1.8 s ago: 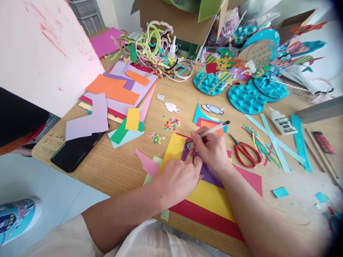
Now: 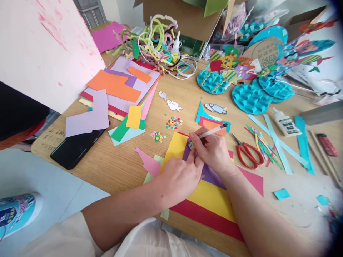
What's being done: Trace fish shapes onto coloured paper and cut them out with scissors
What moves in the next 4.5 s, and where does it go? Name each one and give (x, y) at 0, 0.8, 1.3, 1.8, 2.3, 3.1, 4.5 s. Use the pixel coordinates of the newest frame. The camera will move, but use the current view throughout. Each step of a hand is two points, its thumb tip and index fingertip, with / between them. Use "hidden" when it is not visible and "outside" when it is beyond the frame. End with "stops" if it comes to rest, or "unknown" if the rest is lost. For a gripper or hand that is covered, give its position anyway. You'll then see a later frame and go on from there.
white paper fish template: (191, 144) (191, 145) (191, 145) (191, 145) (191, 145) (191, 145) (198, 147)
white pen with black ends: (210, 132) (210, 132) (210, 132) (210, 132) (210, 132) (210, 131) (214, 160)
right hand: (192, 134)/(194, 141) (191, 134)/(194, 142) (191, 135)/(193, 142) (191, 135)/(194, 142) (191, 135)/(193, 143) (191, 136)/(195, 145) (210, 154)/(203, 150)

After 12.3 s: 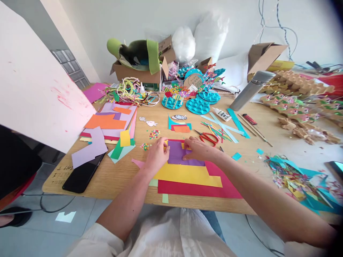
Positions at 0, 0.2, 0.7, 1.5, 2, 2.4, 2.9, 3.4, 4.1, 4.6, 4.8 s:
large purple paper sheet: (181, 155) (181, 156) (177, 133) (168, 142) (166, 140) (168, 141) (171, 143) (171, 144) (171, 144) (172, 145) (174, 148)
red-handled scissors: (207, 138) (207, 138) (207, 138) (207, 130) (188, 147) (185, 151) stops
left hand: (166, 148)/(168, 141) (167, 147)/(168, 140) (164, 132)/(166, 134) (166, 137)/(165, 136) (163, 135)/(162, 134) (165, 135)/(164, 135) (168, 138)/(166, 139) (168, 138)/(166, 139) (169, 138)/(167, 139) (169, 138)/(168, 139) (172, 139)/(171, 140)
right hand: (184, 159)/(185, 150) (185, 157)/(186, 152) (178, 133)/(183, 134) (211, 133)/(208, 134) (182, 149)/(184, 153) (178, 154)/(186, 158) (177, 153)/(186, 159) (178, 152)/(186, 159) (178, 151)/(187, 159) stops

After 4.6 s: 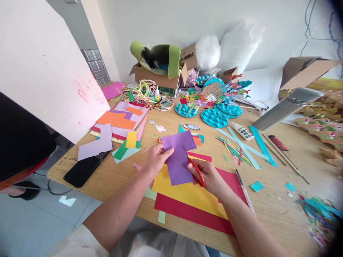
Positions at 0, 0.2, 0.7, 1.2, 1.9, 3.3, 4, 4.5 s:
large purple paper sheet: (179, 156) (181, 160) (182, 163) (181, 163) (182, 165) (183, 170) (175, 197) (175, 196)
red-handled scissors: (195, 170) (196, 169) (197, 168) (197, 167) (198, 168) (198, 166) (210, 174) (210, 179)
left hand: (177, 149)/(176, 149) (180, 150)/(179, 151) (182, 152)/(178, 154) (182, 153)/(181, 153) (183, 155)/(183, 155) (187, 159)/(186, 158) (186, 192)/(190, 191) (186, 193)/(186, 192)
right hand: (185, 164)/(194, 176) (185, 164)/(194, 175) (186, 163)/(194, 175) (185, 162)/(193, 174) (186, 161)/(194, 174) (189, 158)/(194, 172) (209, 172)/(212, 174) (197, 163)/(202, 165)

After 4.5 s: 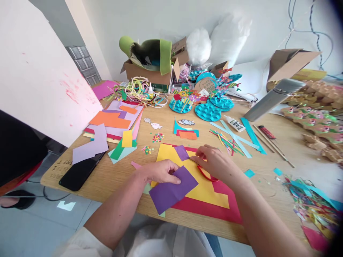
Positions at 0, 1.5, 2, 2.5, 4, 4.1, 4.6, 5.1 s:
large purple paper sheet: (174, 190) (172, 188) (177, 176) (172, 149) (182, 149) (183, 149) (183, 145) (117, 103)
small purple paper piece: (182, 153) (187, 134) stops
red-handled scissors: (205, 171) (204, 147) stops
left hand: (184, 187)/(183, 185) (179, 181)/(186, 183) (179, 166)/(183, 166) (169, 143)/(167, 143) (173, 143)/(170, 150) (173, 143)/(170, 150) (170, 139)/(166, 147) (108, 105)/(106, 107)
right hand: (193, 157)/(197, 159) (192, 133)/(189, 132) (202, 127)/(203, 130) (182, 157)/(184, 155) (195, 145)/(194, 151) (195, 145)/(194, 150) (210, 138)/(205, 143) unknown

